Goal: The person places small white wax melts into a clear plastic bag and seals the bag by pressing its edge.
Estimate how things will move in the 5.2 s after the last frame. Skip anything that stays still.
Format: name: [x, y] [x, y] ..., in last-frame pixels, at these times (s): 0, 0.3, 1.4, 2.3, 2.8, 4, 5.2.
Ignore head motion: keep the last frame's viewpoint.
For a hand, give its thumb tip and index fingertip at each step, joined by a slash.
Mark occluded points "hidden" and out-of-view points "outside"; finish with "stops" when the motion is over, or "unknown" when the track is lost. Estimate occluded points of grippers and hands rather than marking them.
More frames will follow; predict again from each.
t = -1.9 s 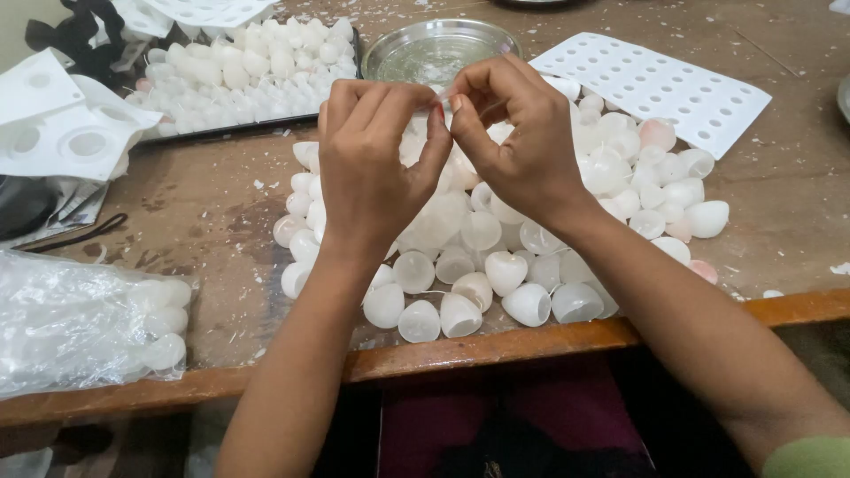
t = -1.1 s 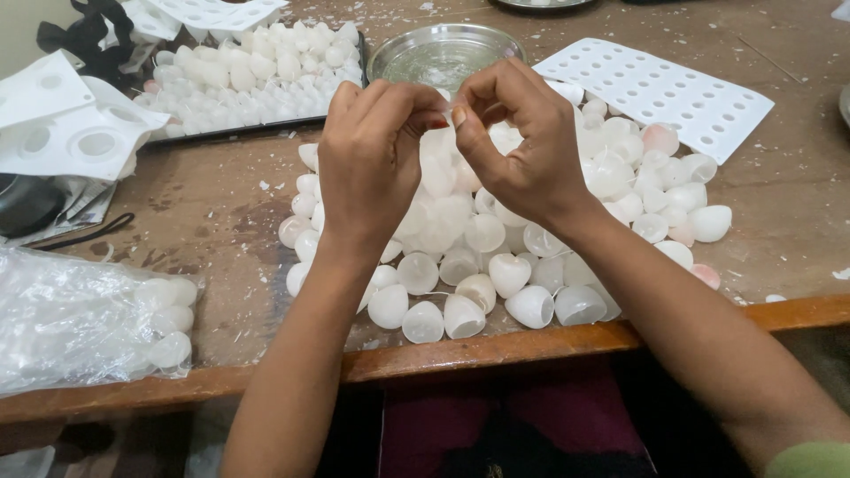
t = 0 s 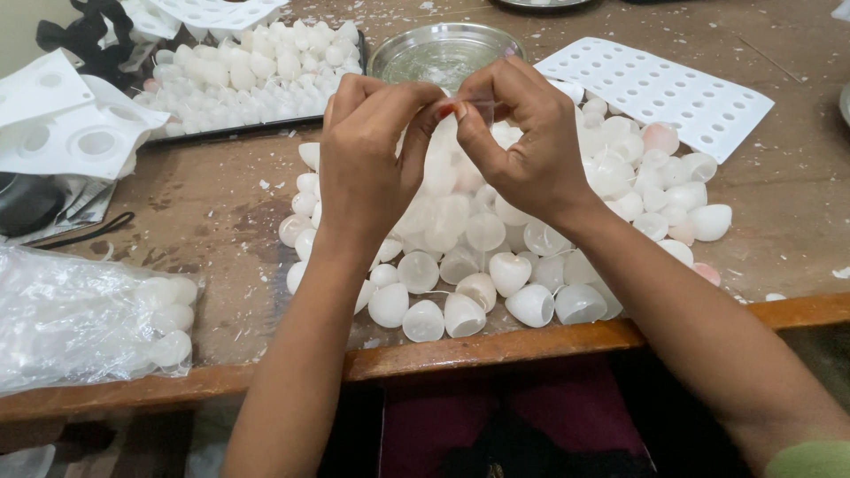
left hand: [446, 108]/[434, 100] [442, 105]/[434, 103] [450, 111]/[424, 115] [420, 96]/[398, 65] [408, 99]/[394, 61] [413, 93]/[392, 111] [453, 122]/[435, 119]

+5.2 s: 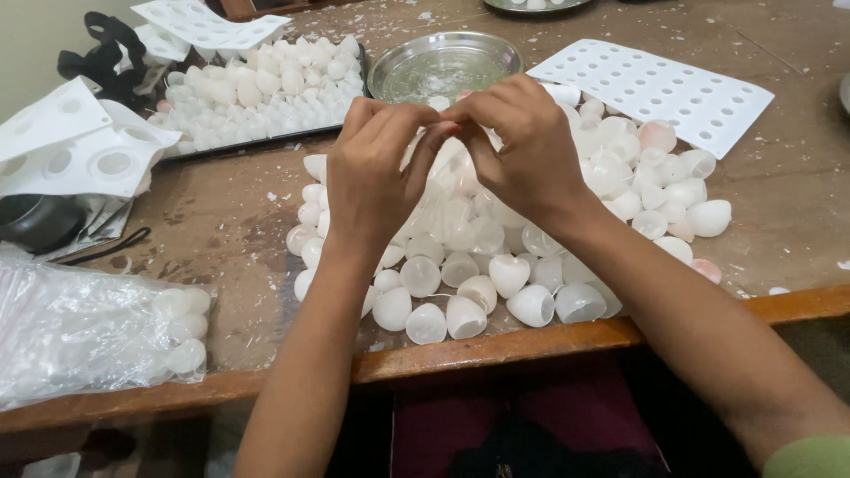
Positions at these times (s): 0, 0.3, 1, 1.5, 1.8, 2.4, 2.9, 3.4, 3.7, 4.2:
clear zip bag filled with wax melts: [448, 193] [448, 194] [445, 187] [444, 178] [440, 173] [439, 169] [435, 158] [436, 135] [241, 104] [37, 251]
left hand: [450, 126]/[432, 124] [443, 120]/[426, 118] [424, 111]/[404, 112] [394, 101]/[382, 98] [382, 93]/[370, 97] [369, 91]/[357, 95] [375, 88]/[363, 105] [431, 129]/[437, 106] [186, 90]/[172, 99] outside
right hand: [459, 123]/[451, 115] [447, 128]/[449, 118] [455, 121]/[455, 114] [454, 116]/[458, 110] [462, 104]/[468, 107] [465, 98]/[472, 103] [489, 81]/[481, 89] [476, 66]/[482, 71] [485, 93]/[485, 64] [487, 109]/[484, 84]

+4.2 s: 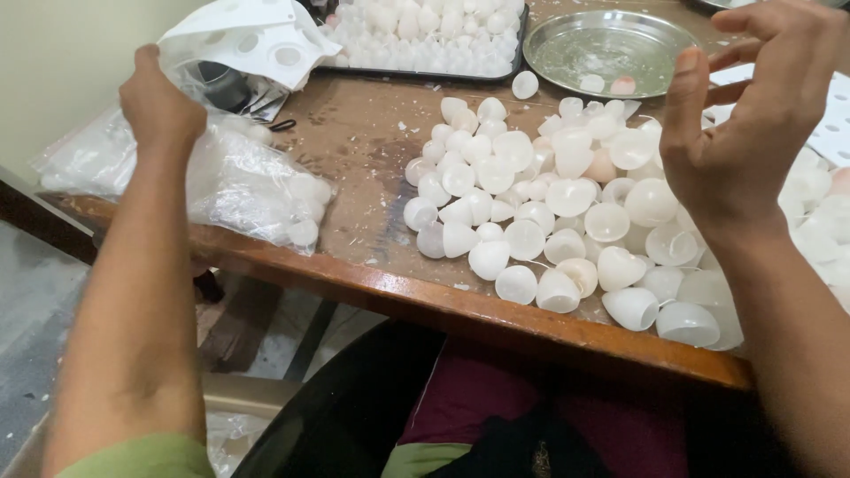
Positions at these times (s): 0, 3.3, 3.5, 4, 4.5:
clear zip bag filled with wax melts: [212, 119] [178, 167] stops
bunch of empty clear zip bags: hidden [103, 423] [144, 323] [356, 111] [359, 106]
left hand: [189, 97]/[153, 51] [80, 432]/[103, 405] [101, 352]/[127, 321] [320, 106]/[337, 94] [361, 175]/[355, 145]
right hand: [709, 80]/[721, 49] [514, 255]/[516, 250] [485, 265]/[492, 261] [496, 329]/[497, 318] [486, 323]/[489, 312]

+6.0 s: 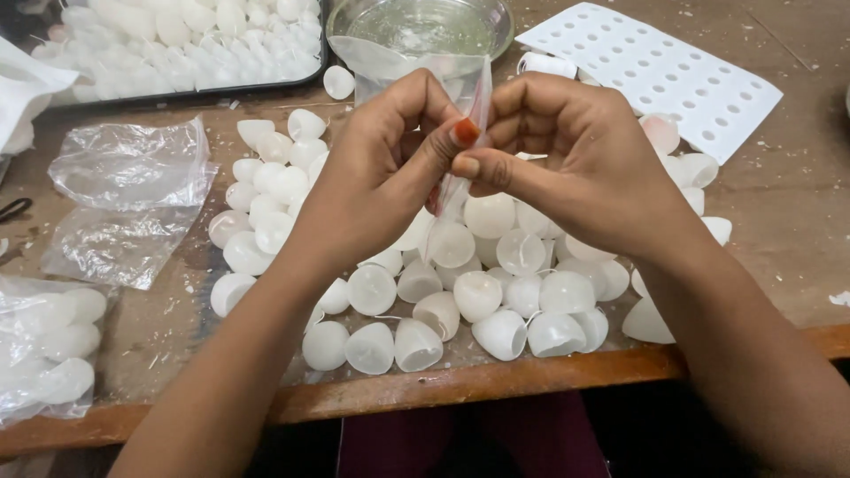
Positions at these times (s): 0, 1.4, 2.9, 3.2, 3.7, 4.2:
single empty clear zip bag: [432, 86] [401, 80] [364, 118] [364, 126] [362, 126] [356, 119]
left hand: [475, 126]/[458, 141] [444, 146]/[456, 124] [417, 177]/[451, 116] [410, 176]/[446, 115] [417, 177]/[451, 114] [416, 171]/[450, 106]
right hand: [467, 167]/[466, 132] [503, 128]/[542, 84] [488, 219]/[472, 202] [560, 261]/[543, 231] [506, 324]/[486, 289] [511, 327]/[505, 281]

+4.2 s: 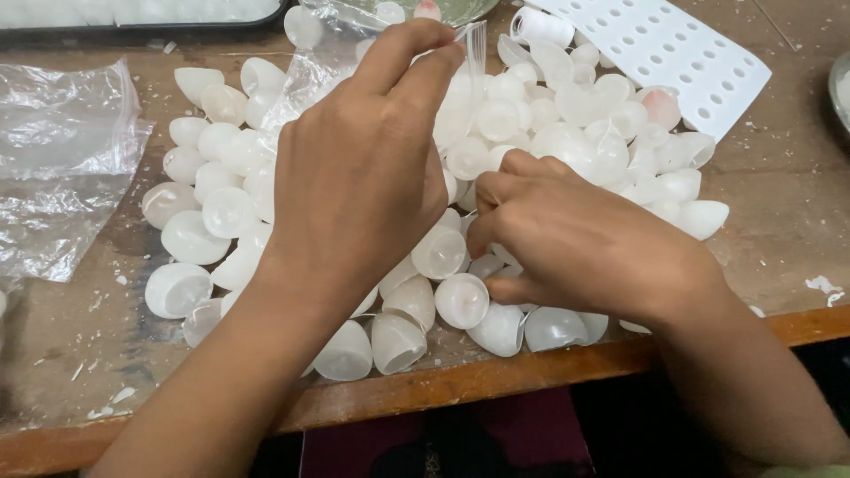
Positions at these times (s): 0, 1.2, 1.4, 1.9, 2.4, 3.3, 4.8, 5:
single empty clear zip bag: [332, 64] [433, 126] [434, 125] [430, 141] [131, 112] [25, 188] stops
small white wax melt cup: hidden [522, 110] [512, 96] [510, 77] [520, 146] [492, 96] [481, 94] [486, 92]
left hand: [405, 130]/[450, 54] [465, 139]/[482, 112] [489, 155]/[495, 65] [511, 125]/[497, 60] [533, 190]/[455, 195] [499, 126]/[487, 69] [469, 83]/[454, 100] [372, 10]/[432, 100]
right hand: [496, 302]/[489, 255] [548, 132]/[501, 87] [540, 128]/[501, 67] [536, 87]/[501, 57] [512, 116]/[467, 99] [515, 82]/[496, 110] [484, 119]/[467, 113] [504, 101]/[485, 109]

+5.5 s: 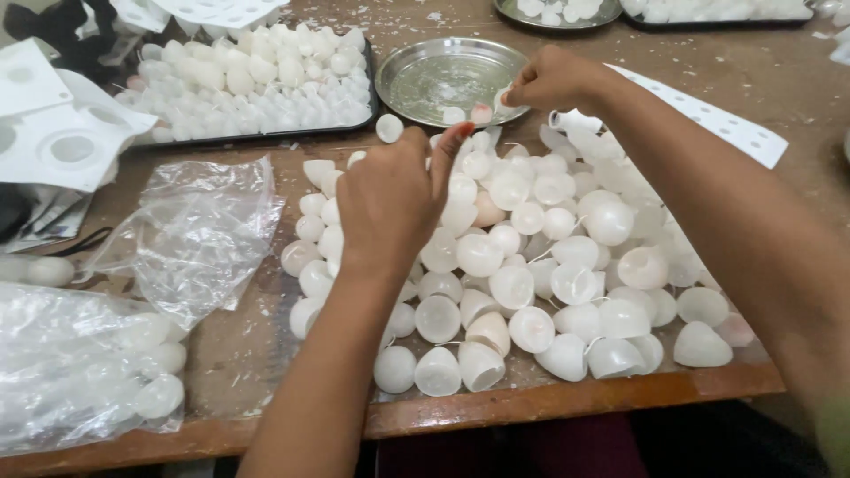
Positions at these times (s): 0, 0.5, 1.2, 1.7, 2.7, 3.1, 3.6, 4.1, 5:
single empty clear zip bag: [197, 250] [197, 250] [153, 243] [249, 224] [651, 144] [633, 147] [606, 138] [587, 114] [616, 194]
small white wax melt cup: [505, 101] [465, 99] stops
left hand: [465, 128]/[418, 170] [437, 131]/[405, 174] [238, 192]/[222, 179] unknown
right hand: [505, 99]/[518, 104] [517, 87]/[511, 91] [475, 52]/[480, 35] [606, 127]/[600, 122] [619, 142]/[630, 128] [586, 195]/[576, 183] [588, 164]/[576, 168] [571, 198]/[568, 189] [748, 231]/[761, 212]

